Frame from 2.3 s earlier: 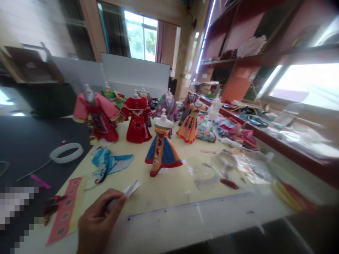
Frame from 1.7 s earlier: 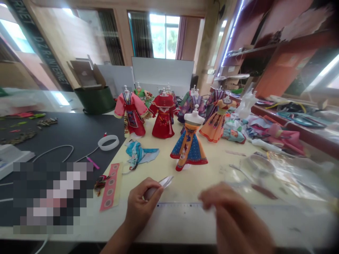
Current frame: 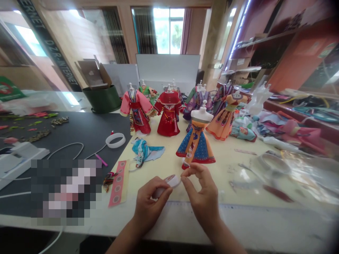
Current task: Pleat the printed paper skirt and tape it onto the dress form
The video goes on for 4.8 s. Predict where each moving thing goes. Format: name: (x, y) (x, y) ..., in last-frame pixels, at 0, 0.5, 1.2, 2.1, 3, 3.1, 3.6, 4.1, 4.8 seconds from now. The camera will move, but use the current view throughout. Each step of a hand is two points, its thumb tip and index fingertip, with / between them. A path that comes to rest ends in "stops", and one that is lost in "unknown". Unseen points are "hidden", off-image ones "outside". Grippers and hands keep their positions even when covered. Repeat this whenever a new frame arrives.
small white dress form with blue and orange skirt: (197, 137) (197, 137) (197, 137) (197, 137) (197, 137) (197, 137) (193, 146) (188, 148) (186, 149)
roll of white double-sided tape: (165, 186) (166, 186) (166, 185) (170, 179) (171, 175) stops
short piece of double-sided tape: hidden hidden (181, 177) hidden (217, 181) (218, 181) (218, 181) (215, 159) (204, 139)
left hand: (169, 188)/(170, 190) (170, 189)/(171, 191) (168, 187)/(160, 167) (169, 189)/(171, 171) (213, 126)/(187, 100) (217, 124)/(191, 97) (205, 126)/(195, 109) (192, 126)/(191, 111) (194, 137)/(194, 127)
right hand: (186, 176)/(190, 166) (186, 175)/(191, 165) (186, 176)/(191, 168) (199, 177)/(203, 172) (224, 181)/(221, 184) (224, 181)/(221, 185) (226, 181)/(223, 186) (221, 158)/(220, 161) (208, 140)/(207, 144)

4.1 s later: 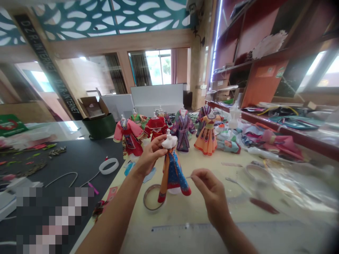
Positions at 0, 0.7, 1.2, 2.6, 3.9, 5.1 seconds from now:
short piece of double-sided tape: (189, 177) (179, 160) (172, 156) hidden hidden hidden
left hand: (168, 150)/(168, 136) (172, 158)/(173, 149) stops
right hand: (193, 176)/(193, 179) (182, 160)/(183, 164) (176, 155)/(176, 157) (177, 154)/(175, 155) (179, 153)/(176, 153) (180, 153)/(179, 152)

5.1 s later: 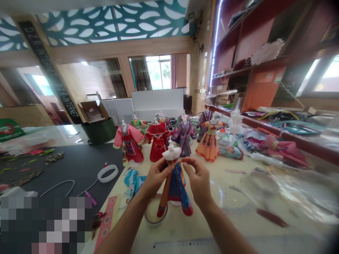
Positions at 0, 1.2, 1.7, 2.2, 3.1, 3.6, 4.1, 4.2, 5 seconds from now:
small white dress form with blue and orange skirt: (174, 181) (174, 179) (175, 179) (174, 180) (175, 177) (183, 171) (179, 162) (178, 162) (179, 166)
left hand: (176, 165)/(177, 158) (178, 162)/(179, 156) (177, 163)/(179, 156) (173, 168)/(175, 159) (178, 165)/(177, 160) (182, 168)/(173, 155) (180, 161)/(179, 151) (180, 161)/(178, 151) (165, 173)/(166, 172)
right hand: (184, 162)/(182, 161) (182, 167)/(177, 159) (182, 168)/(177, 159) (183, 169)/(178, 161) (189, 168)/(188, 161) (180, 151)/(182, 142) (181, 150)/(178, 142) (180, 153)/(179, 145) (195, 165)/(196, 168)

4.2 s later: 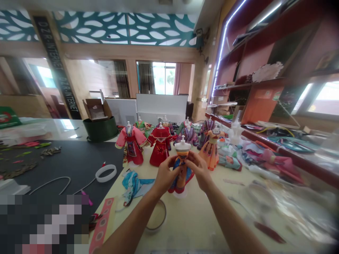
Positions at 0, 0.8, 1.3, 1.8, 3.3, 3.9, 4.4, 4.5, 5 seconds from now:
left hand: (183, 166)/(182, 156) (167, 177)/(167, 176) (164, 173)/(162, 168) (156, 171)/(154, 166) (153, 174)/(149, 167) (157, 177)/(157, 171) (160, 170)/(159, 164) (171, 163)/(167, 150) (187, 158)/(187, 148)
right hand: (185, 159)/(184, 150) (196, 172)/(197, 175) (196, 174)/(198, 174) (199, 175)/(198, 175) (207, 177)/(208, 175) (205, 178)/(208, 174) (202, 176)/(203, 172) stops

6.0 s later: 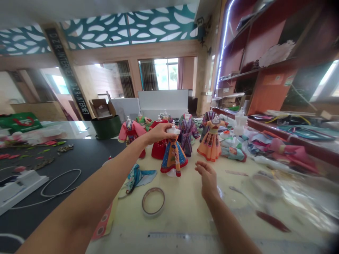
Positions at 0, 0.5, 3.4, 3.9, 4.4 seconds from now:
left hand: (178, 137)/(179, 131) (170, 125)/(171, 127) unknown
right hand: (198, 166)/(198, 163) (198, 166)/(198, 163) (295, 240)/(285, 240) (295, 239)/(297, 249) (295, 233)/(303, 246)

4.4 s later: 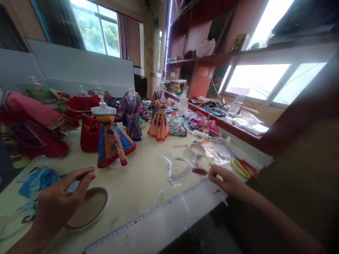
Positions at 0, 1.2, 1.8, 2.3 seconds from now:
thin small trim strip: hidden (118, 225) (108, 177) (94, 105)
right hand: (210, 176)/(213, 181) (123, 221)/(132, 228) (118, 170)/(121, 178) (106, 106)/(106, 110)

